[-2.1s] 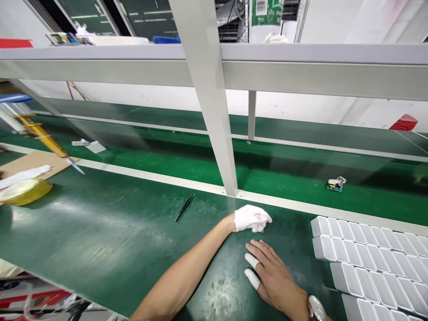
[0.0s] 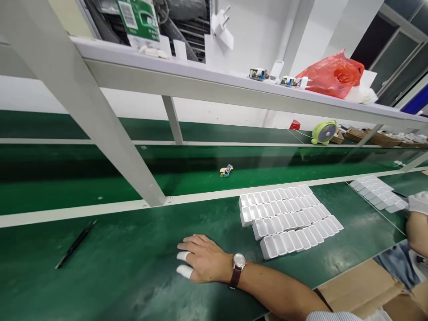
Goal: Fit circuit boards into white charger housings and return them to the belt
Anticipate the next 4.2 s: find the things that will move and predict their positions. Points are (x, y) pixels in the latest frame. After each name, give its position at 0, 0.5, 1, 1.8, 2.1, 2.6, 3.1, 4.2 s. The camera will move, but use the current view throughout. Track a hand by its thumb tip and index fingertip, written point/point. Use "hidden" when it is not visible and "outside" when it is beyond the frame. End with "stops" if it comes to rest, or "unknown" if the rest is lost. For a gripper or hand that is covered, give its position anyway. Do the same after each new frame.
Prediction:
circuit board with wired white plug: (226, 171) (221, 170) (223, 209) (214, 213) (212, 213) (200, 220) (196, 223) (198, 225)
white charger housing: (245, 217) (245, 217) (245, 217) (189, 199) (152, 218) (149, 218) (149, 218) (168, 216)
right hand: (177, 274)/(180, 257) (178, 273)/(180, 257) (178, 272)/(181, 259) (193, 246)/(189, 238) (213, 222)/(212, 206) (207, 227)/(204, 209) (203, 229)/(203, 209) (206, 230)/(200, 213)

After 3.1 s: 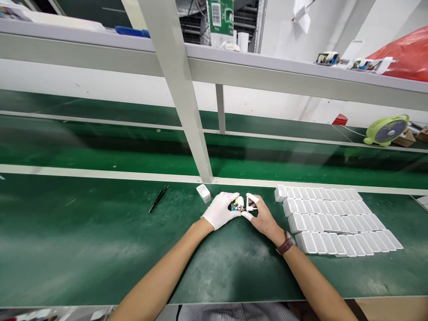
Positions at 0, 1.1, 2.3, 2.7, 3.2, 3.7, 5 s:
circuit board with wired white plug: (239, 205) (242, 207) (235, 209) (235, 209) (235, 210) (234, 215) (226, 212)
white charger housing: (204, 193) (218, 194) (227, 210) (227, 210) (227, 211) hidden (230, 212)
left hand: (240, 212)/(239, 195) (220, 201)/(219, 183) (229, 215)/(234, 198) stops
right hand: (245, 212)/(246, 194) (247, 213)/(244, 197) (244, 219)/(240, 201) (243, 218)/(239, 201) (243, 219)/(238, 201) (237, 221)/(238, 200) (238, 219)/(235, 222)

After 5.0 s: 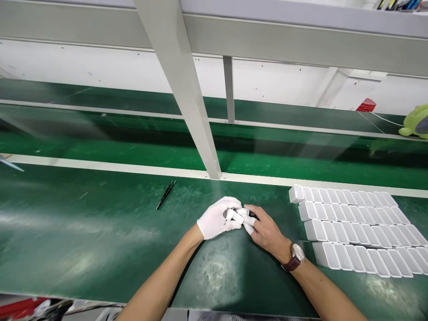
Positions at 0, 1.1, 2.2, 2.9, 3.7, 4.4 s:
left hand: (241, 225)/(239, 207) (239, 212)/(240, 201) (238, 215)/(241, 197) (224, 197)/(231, 188) (233, 209)/(237, 204) (233, 208)/(238, 204)
right hand: (249, 224)/(245, 226) (246, 220)/(239, 210) (243, 221)/(236, 210) (242, 225)/(234, 219) (244, 227)/(243, 214) (240, 227)/(245, 213)

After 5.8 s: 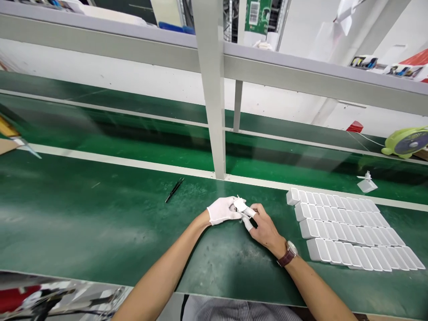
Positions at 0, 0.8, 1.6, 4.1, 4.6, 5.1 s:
circuit board with wired white plug: (241, 206) (277, 215) (232, 131) stops
white charger housing: (245, 212) (285, 222) (237, 133) stops
left hand: (243, 217)/(245, 202) (246, 214)/(244, 205) (247, 177)/(243, 175) (265, 200)/(263, 202) (264, 198)/(262, 203) (265, 199)/(257, 208)
right hand: (247, 220)/(243, 211) (230, 257)/(228, 253) (229, 260)/(230, 251) unknown

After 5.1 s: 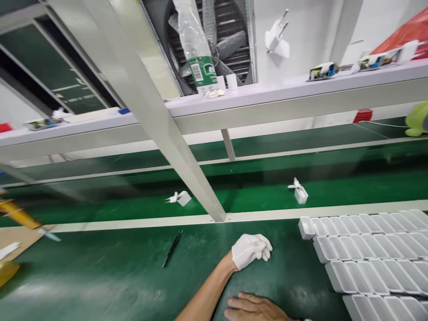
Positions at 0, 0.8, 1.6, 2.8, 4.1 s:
white charger housing: (307, 227) (307, 227) (307, 227) (245, 233) (245, 231)
left hand: (267, 245)/(262, 259) (267, 243)/(273, 244) (296, 246)/(287, 220) (251, 240)/(245, 218) (261, 293)/(263, 297)

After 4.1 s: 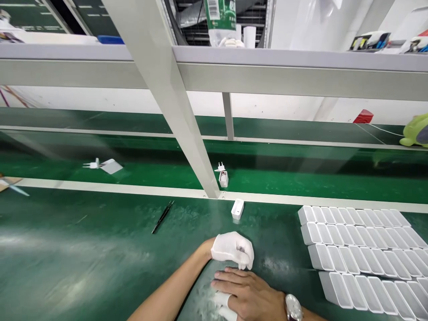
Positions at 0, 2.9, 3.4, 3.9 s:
left hand: (251, 264)/(251, 267) (254, 260)/(252, 266) (255, 263)/(256, 264) (259, 261)/(260, 261)

